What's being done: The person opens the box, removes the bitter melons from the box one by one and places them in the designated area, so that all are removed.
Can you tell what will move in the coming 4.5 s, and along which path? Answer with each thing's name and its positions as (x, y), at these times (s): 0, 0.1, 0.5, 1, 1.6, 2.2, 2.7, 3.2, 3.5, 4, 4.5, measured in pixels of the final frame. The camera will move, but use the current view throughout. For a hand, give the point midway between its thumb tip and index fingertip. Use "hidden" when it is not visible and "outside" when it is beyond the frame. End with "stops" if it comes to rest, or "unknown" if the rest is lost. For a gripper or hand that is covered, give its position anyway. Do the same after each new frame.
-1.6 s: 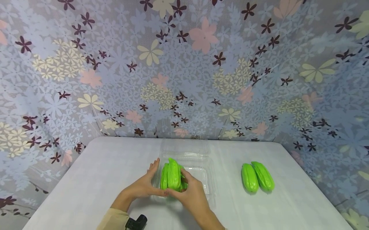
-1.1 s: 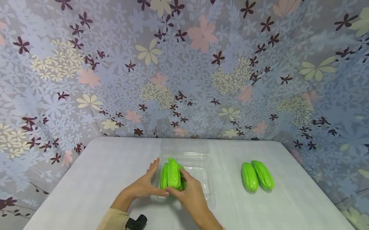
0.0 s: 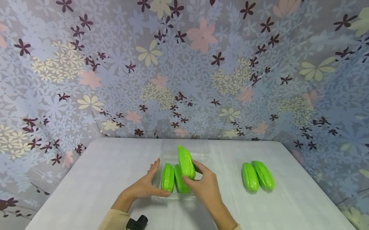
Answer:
green bitter melon: (186, 162) (188, 162) (198, 159) (211, 158) (228, 161) (234, 169) (237, 171) (236, 173) (237, 173) (230, 178) (229, 178)
right hand: (191, 167) (193, 166) (203, 162) (216, 161) (233, 164) (239, 170) (243, 174) (243, 176) (243, 175) (238, 168) (234, 175)

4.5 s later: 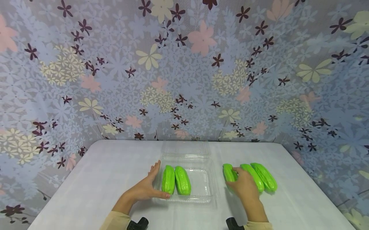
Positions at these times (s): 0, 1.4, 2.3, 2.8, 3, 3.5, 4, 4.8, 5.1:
green bitter melon: (230, 176) (247, 177) stops
right hand: (234, 175) (231, 157) (212, 164) (208, 167) (207, 167) (202, 169) (197, 173) (195, 175) (195, 176)

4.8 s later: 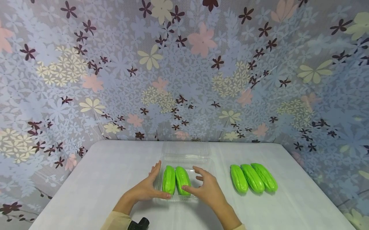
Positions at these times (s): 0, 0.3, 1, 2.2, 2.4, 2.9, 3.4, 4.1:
right hand: (192, 176) (191, 176) (188, 178) (186, 180) stops

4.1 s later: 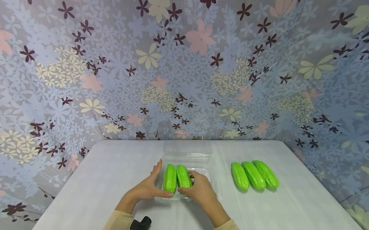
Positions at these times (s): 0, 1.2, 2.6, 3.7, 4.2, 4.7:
green bitter melon: (184, 178) (184, 178) (191, 169) (210, 169) (222, 175) (236, 183)
right hand: (187, 180) (188, 180) (195, 170) (215, 170) (226, 176) (240, 184)

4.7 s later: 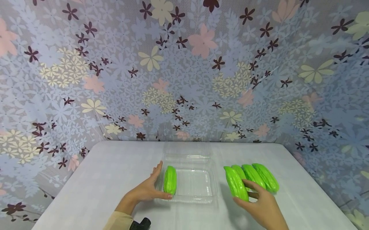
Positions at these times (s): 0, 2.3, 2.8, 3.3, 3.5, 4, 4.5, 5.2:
green bitter melon: (236, 185) hidden hidden (287, 212) stops

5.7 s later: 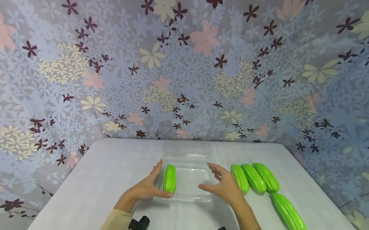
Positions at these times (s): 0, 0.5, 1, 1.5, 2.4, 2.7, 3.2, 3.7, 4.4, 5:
green bitter melon: (170, 179) (170, 179) (170, 179) (170, 179) (168, 178) (168, 178) (168, 178) (170, 177) (175, 173) (188, 172)
right hand: (207, 173) (192, 175) (181, 177) (174, 179) (169, 178) (169, 178) (171, 177) (173, 175) (179, 171) (192, 169)

